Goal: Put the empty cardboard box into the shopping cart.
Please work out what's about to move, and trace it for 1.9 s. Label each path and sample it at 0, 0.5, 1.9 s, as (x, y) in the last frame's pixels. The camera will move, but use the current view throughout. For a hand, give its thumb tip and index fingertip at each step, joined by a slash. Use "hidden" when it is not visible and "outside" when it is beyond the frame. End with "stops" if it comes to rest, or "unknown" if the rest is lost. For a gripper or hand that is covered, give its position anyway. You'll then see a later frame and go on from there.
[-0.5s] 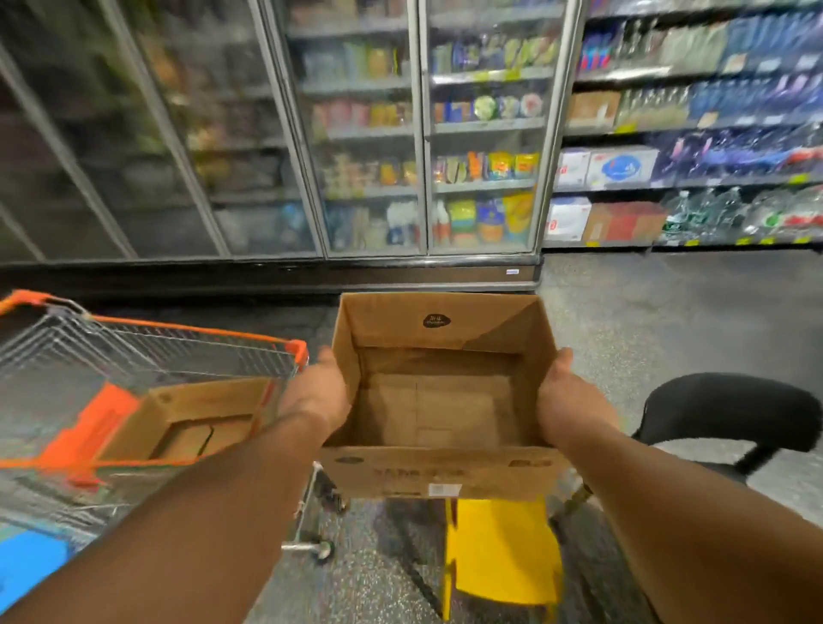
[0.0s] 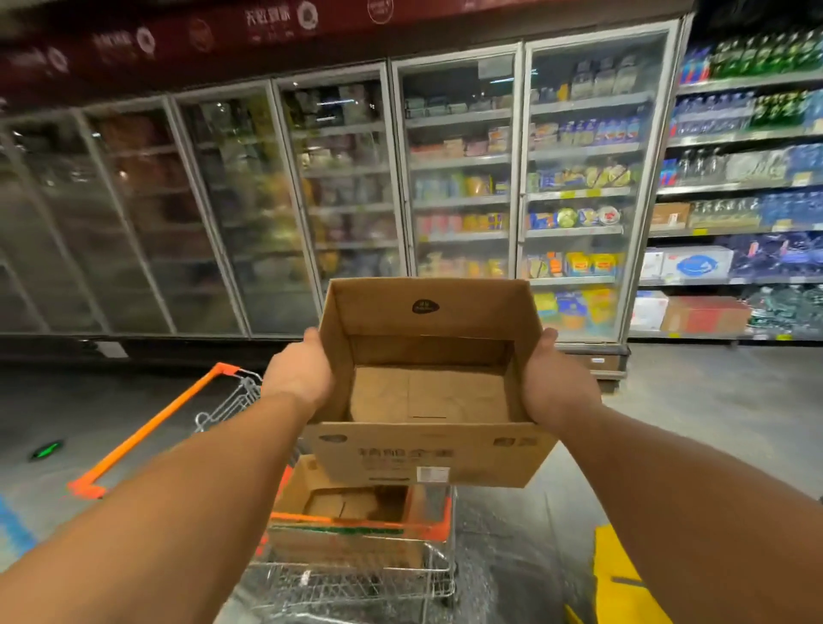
open brown cardboard box with printed text: (428, 382) (332, 400) (297, 457)
left hand: (311, 362)/(309, 343) (254, 387)/(255, 369) (261, 421)/(259, 413)
right hand: (543, 370)/(554, 322) (406, 381)/(418, 359) (344, 428)/(358, 416)

